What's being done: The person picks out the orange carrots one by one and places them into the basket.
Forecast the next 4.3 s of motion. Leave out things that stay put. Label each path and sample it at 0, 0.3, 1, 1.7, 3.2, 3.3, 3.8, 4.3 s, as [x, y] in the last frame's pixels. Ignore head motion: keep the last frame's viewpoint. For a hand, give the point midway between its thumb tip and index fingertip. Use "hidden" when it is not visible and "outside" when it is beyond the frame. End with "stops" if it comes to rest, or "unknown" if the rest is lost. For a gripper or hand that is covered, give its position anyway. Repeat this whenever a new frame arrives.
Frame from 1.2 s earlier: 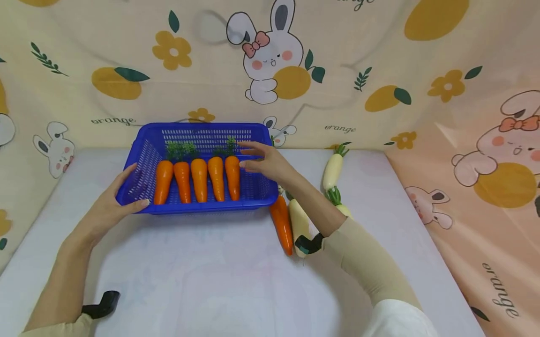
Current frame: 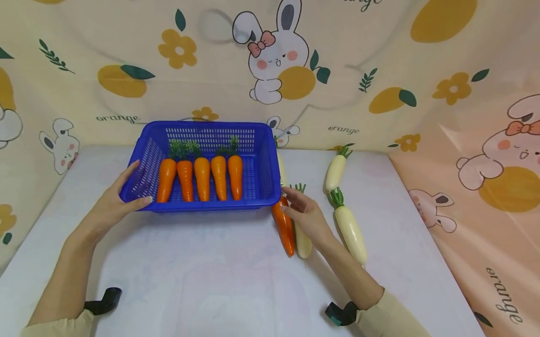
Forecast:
orange carrot with green top: [284, 226] [284, 226] [285, 221] [295, 191] [234, 165] [234, 165] [234, 166] [226, 169]
right hand: [286, 197] [282, 207] [285, 206] [297, 176] [235, 152] [234, 153] [234, 154] [230, 156]

